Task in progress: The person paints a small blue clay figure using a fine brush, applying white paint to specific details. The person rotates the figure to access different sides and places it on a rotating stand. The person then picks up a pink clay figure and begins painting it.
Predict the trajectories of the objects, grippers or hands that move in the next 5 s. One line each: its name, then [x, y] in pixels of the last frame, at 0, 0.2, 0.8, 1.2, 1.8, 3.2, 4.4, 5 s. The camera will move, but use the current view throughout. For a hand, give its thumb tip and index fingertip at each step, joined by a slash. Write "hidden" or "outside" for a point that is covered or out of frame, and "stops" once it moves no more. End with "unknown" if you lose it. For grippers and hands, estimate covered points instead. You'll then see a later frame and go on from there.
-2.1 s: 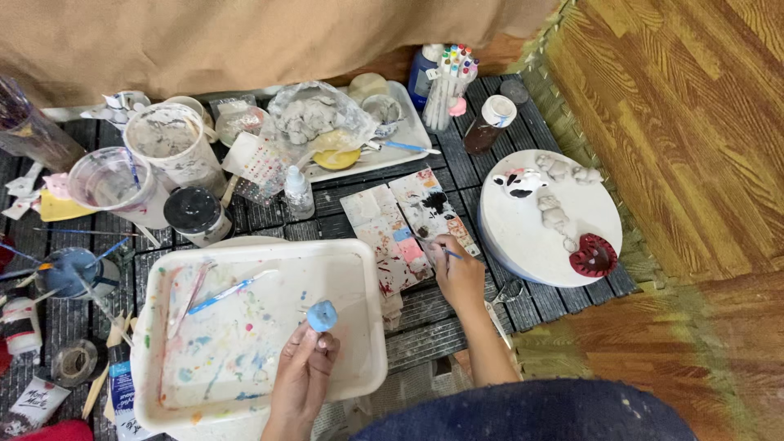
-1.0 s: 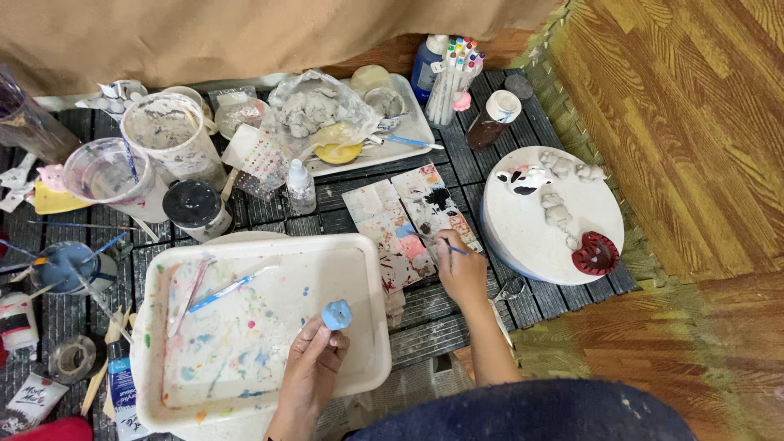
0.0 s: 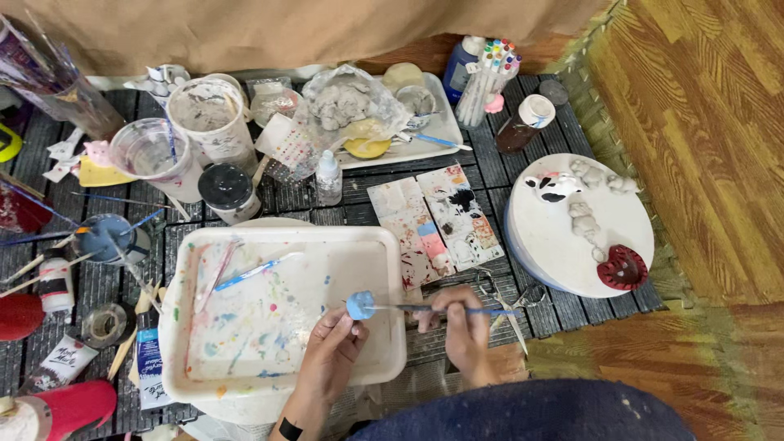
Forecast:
fine blue-handled paintbrush: [446, 310] [438, 319] [443, 324] [445, 325] [449, 308] [449, 325] [446, 330] [451, 349]
right hand: [451, 303]/[436, 306] [442, 319]/[430, 314] [451, 324]/[436, 319] [452, 323]/[433, 322] [455, 303]/[441, 301] [459, 319]/[441, 318] [445, 323]/[431, 323] [455, 348]/[439, 340]

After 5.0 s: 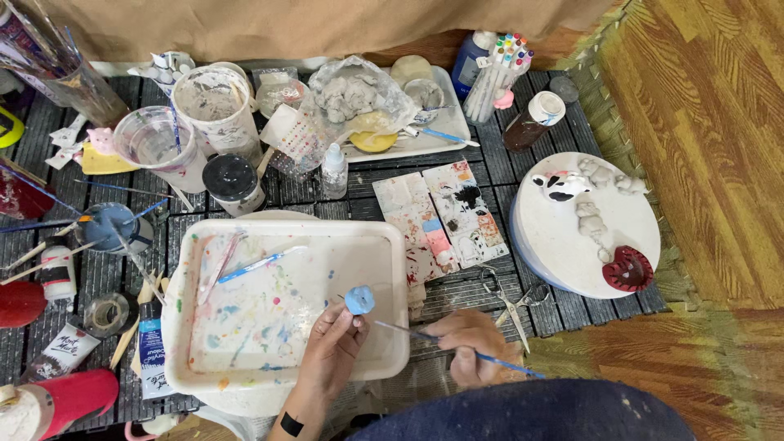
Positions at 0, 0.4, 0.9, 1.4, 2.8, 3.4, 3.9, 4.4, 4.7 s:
small blue clay figure: [359, 300] [374, 312] [340, 318] [367, 315] [385, 296] [381, 315] [368, 319] [352, 325] [348, 327]
fine blue-handled paintbrush: [457, 348] [373, 239] [361, 267] [393, 239] [392, 244] [345, 252] [495, 294] [444, 326] [445, 331]
left hand: [345, 310]/[351, 310] [356, 324]/[357, 312] [336, 323]/[351, 309] [350, 316]/[355, 304] [359, 299]/[366, 285] [357, 313]/[365, 306] [346, 328]/[351, 316] [331, 342]/[330, 330] [328, 346]/[326, 333]
right hand: [461, 347]/[445, 339] [377, 239]/[367, 254] [362, 308]/[368, 279] [373, 276]/[401, 256] [368, 275]/[398, 257] [330, 286]/[349, 265] [492, 290]/[475, 294] [453, 320]/[437, 323] [449, 329]/[433, 330]

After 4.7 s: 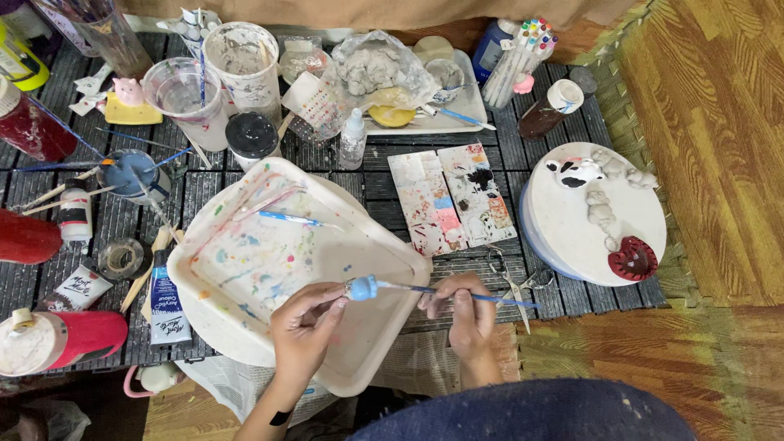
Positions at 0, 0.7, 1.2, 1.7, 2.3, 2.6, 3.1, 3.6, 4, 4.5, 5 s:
small blue clay figure: [363, 288] [364, 289] [367, 294] [367, 292] [361, 290] [357, 287] [354, 286] [355, 286] [345, 285] [354, 299] [381, 296]
fine blue-handled paintbrush: [458, 295] [455, 317] [463, 301] [463, 295] [466, 319] [459, 320] [449, 316] [445, 320] [417, 258] [394, 265] [411, 276]
left hand: [342, 304]/[341, 291] [342, 305]/[342, 291] [347, 309]/[345, 295] [348, 309]/[345, 295] [340, 305]/[340, 293] [334, 302]/[332, 289] [333, 299]/[332, 287] [333, 299]/[332, 288] [325, 287]/[335, 282] [336, 296]/[339, 289] [359, 301]/[362, 288]
right hand: [462, 294]/[446, 294] [450, 312]/[434, 309] [463, 295]/[439, 298] [462, 289]/[439, 290] [456, 308]/[436, 310] [447, 308]/[430, 309] [440, 311]/[425, 309] [437, 316]/[421, 318] [414, 263]/[396, 260] [368, 273]/[384, 268] [383, 289]/[399, 281]

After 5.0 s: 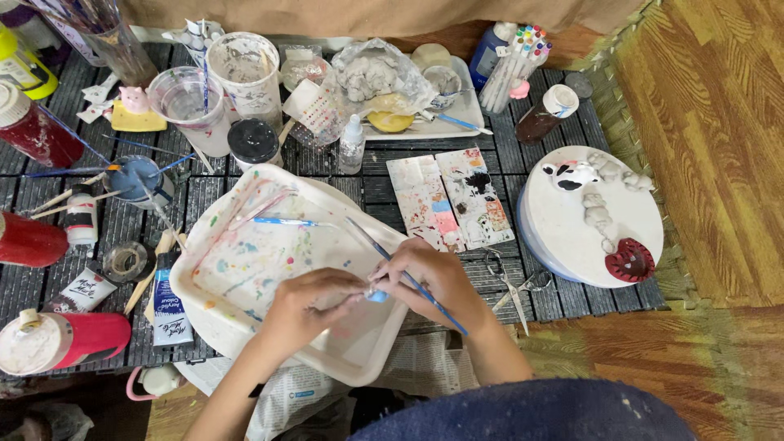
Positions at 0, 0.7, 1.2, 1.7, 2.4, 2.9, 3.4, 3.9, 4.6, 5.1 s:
small blue clay figure: [377, 295] [357, 289] [355, 295] [354, 298] [364, 276] [359, 259] stops
fine blue-handled paintbrush: [407, 276] [400, 263] [397, 261] [387, 256] [390, 224] [425, 271] [423, 259] [424, 254] [430, 268] [420, 257]
left hand: [356, 301]/[359, 288] [333, 289]/[355, 276] [362, 318]/[362, 289] [364, 296]/[353, 275] [362, 266]/[357, 255] [353, 245]/[351, 241] stops
right hand: [379, 288]/[394, 280] [368, 280]/[382, 264] [365, 277]/[382, 265] [358, 276]/[375, 264] [370, 238]/[380, 228] [423, 268]/[414, 270] [396, 262]/[399, 259] [404, 253]/[406, 252] [401, 259]/[405, 256] [397, 254]/[398, 252]

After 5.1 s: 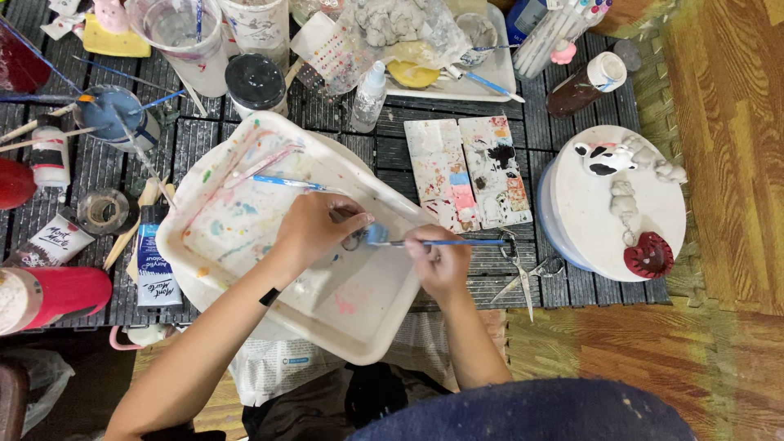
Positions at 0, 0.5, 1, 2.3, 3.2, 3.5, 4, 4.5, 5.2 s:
small blue clay figure: [375, 234] [376, 234] [376, 233] [364, 257] [391, 236] [359, 242] [357, 258] [371, 258] [373, 271]
fine blue-handled paintbrush: [440, 243] [449, 215] [461, 229] [398, 220] [444, 184] [442, 243] [413, 266] [411, 253] [414, 259]
left hand: [368, 219]/[361, 220] [368, 220]/[361, 221] [369, 219]/[362, 220] [349, 252]/[360, 246] [370, 221]/[378, 216] [334, 233]/[343, 222] [331, 259]/[336, 253] [348, 271]/[348, 261] [355, 279]/[359, 270]
right hand: [414, 236]/[416, 235] [422, 214]/[424, 214] [445, 224]/[437, 223] [379, 245]/[398, 228] [416, 202]/[441, 195] [408, 248]/[429, 243] [357, 279]/[398, 264] [365, 275]/[400, 261] [367, 288]/[402, 269]

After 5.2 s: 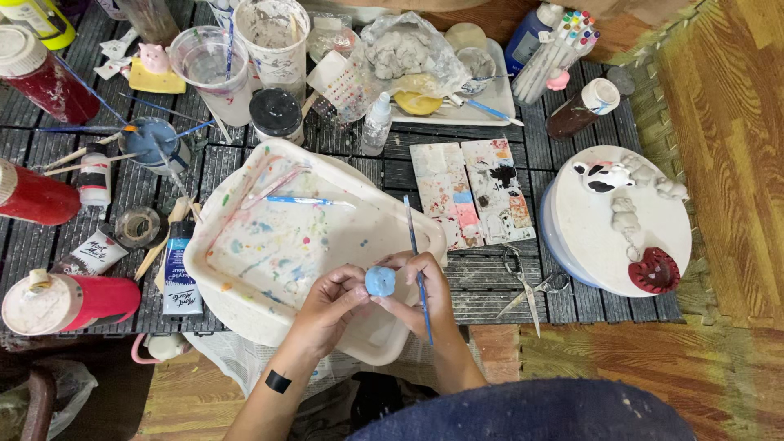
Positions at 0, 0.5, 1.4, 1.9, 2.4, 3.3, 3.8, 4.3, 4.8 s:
small blue clay figure: [380, 282] [371, 265] [368, 264] [367, 263] [367, 263] [368, 268] [368, 269] [358, 278] [348, 282]
fine blue-handled paintbrush: [418, 269] [482, 302] [459, 308] [457, 297] [465, 283] [468, 265] [468, 285] [477, 271] [449, 286]
left hand: [362, 290]/[366, 282] [356, 284]/[351, 272] [356, 285]/[350, 276] [355, 284]/[350, 275] [354, 284]/[349, 275] [354, 288]/[347, 281] [355, 288]/[348, 283] [343, 291]/[336, 292] [333, 291]/[329, 289]
right hand: [374, 297]/[407, 279] [470, 297]/[454, 283] [443, 298]/[438, 291] [444, 294]/[436, 288] [458, 279]/[451, 275] [458, 259]/[447, 263] [453, 278]/[448, 274] [470, 268]/[459, 264] [436, 284]/[441, 277]

